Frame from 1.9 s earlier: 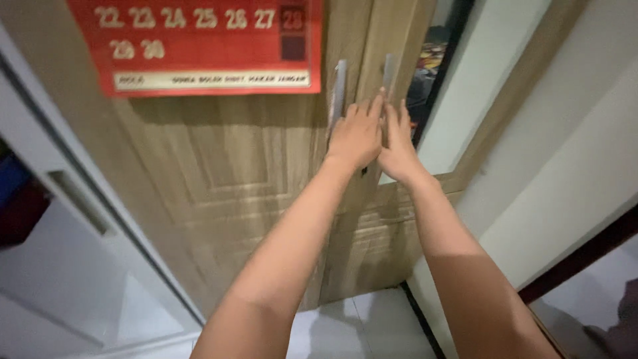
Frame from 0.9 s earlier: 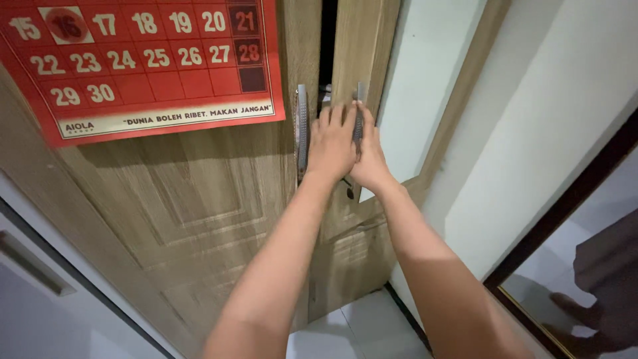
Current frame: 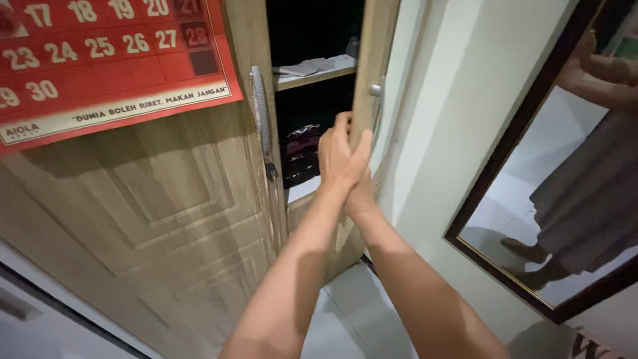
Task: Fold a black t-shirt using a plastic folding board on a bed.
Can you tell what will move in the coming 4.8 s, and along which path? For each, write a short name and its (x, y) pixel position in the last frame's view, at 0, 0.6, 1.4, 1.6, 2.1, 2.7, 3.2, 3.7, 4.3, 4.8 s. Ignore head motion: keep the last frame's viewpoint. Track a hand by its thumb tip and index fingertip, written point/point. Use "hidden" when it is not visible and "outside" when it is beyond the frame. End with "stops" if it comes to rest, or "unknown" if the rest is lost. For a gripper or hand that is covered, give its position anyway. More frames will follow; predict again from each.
wooden wardrobe door with mirror: (384, 115) (444, 114) (487, 121) (483, 65) stops
left hand: (367, 129)/(357, 116) (424, 148)/(437, 131) (385, 159)/(374, 128) (386, 150)/(390, 119) (366, 118)/(366, 87) (384, 114)/(379, 83) (386, 119)/(381, 90) (374, 111)/(366, 83) (375, 93)/(358, 66) (357, 58)/(340, 27)
right hand: (328, 169)/(337, 148) (388, 149)/(397, 134) (416, 162)/(440, 129) (393, 148)/(419, 112) (363, 83)/(366, 55) (391, 104)/(391, 81) (422, 117)/(410, 91) (386, 124)/(369, 95) (386, 107)/(368, 75) (364, 69)/(350, 37)

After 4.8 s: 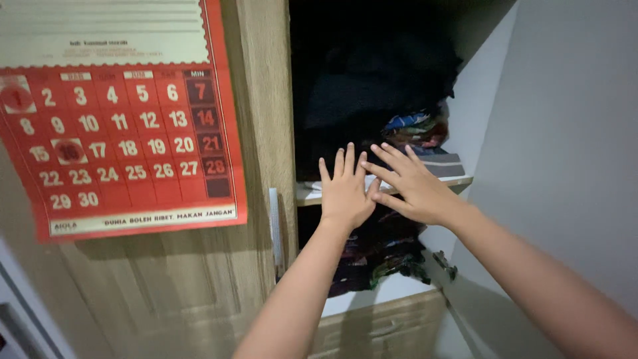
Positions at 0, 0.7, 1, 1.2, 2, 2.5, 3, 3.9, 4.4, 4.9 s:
black t-shirt with yellow and white print: hidden hidden hidden hidden (343, 97) (348, 82) (374, 91) (361, 112) (357, 127) (339, 147)
left hand: (377, 181)/(362, 151) (359, 163)/(340, 123) (350, 134)/(334, 100) (350, 116)/(330, 79) (337, 127)/(302, 81) (346, 126)/(306, 83) (336, 69)/(334, 85) (326, 108)/(300, 91) (324, 117)/(295, 97) (299, 127)/(263, 112)
right hand: (373, 197)/(364, 163) (361, 170)/(357, 129) (364, 144)/(358, 97) (358, 124)/(353, 78) (347, 112)/(329, 76) (374, 76)/(370, 77) (430, 96)/(405, 89) (358, 88)/(376, 41) (377, 77)/(372, 46) (363, 87)/(355, 46)

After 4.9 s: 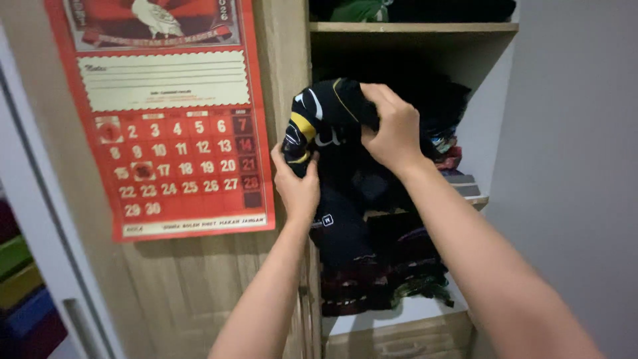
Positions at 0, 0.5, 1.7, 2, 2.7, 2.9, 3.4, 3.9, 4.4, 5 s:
black t-shirt with yellow and white print: (349, 170) (312, 204) outside hidden hidden hidden hidden hidden hidden hidden
left hand: (315, 153)/(284, 140) (263, 193)/(234, 189) unknown
right hand: (367, 118)/(359, 86) (328, 152)/(315, 111) unknown

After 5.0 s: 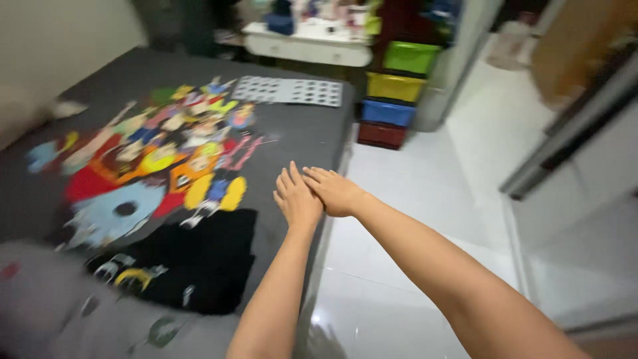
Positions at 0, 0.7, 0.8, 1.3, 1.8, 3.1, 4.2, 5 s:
left hand: (313, 184)/(291, 164) (586, 183)/(582, 136) (629, 201)/(634, 152) outside unknown
right hand: (321, 201)/(303, 177) (583, 201)/(591, 154) (633, 220)/outside outside unknown

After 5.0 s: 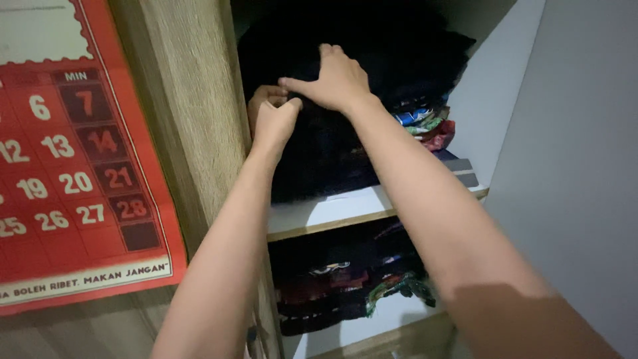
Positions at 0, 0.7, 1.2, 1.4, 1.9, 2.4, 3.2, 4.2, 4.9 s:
bundle of plain black clothes: (344, 95) (335, 91) (335, 104) (344, 108) (348, 124) (347, 134) (344, 141) (354, 136) (353, 144)
left hand: (296, 101)/(283, 93) (291, 113)/(266, 86) (297, 94)/(264, 119) (309, 98)/(266, 115) (309, 137)/(303, 139) (304, 98)/(306, 104) (310, 115)/(276, 124) (302, 117)/(270, 154) (312, 155)/(256, 147)
right hand: (286, 84)/(324, 51) (316, 87)/(326, 61) (358, 98)/(353, 91) (372, 102)/(364, 97) (344, 107)/(366, 76) (340, 118)/(352, 98) (369, 105)/(410, 50) (417, 78)/(433, 67) (424, 91)/(446, 63)

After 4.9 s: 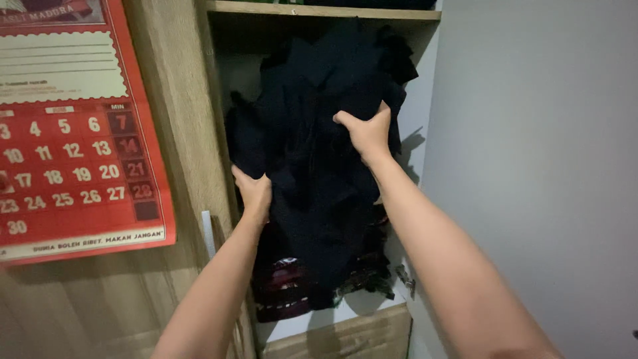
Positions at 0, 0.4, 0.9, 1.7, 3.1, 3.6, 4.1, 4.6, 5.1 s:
bundle of plain black clothes: (317, 160) (325, 189) (317, 236) outside hidden hidden hidden hidden hidden
left hand: (274, 164)/(234, 159) (274, 190)/(225, 180) (256, 232)/(222, 210) outside/(6, 357) unknown
right hand: (338, 116)/(355, 98) (349, 146)/(370, 126) (353, 189)/(390, 158) (219, 322)/(250, 264) unknown

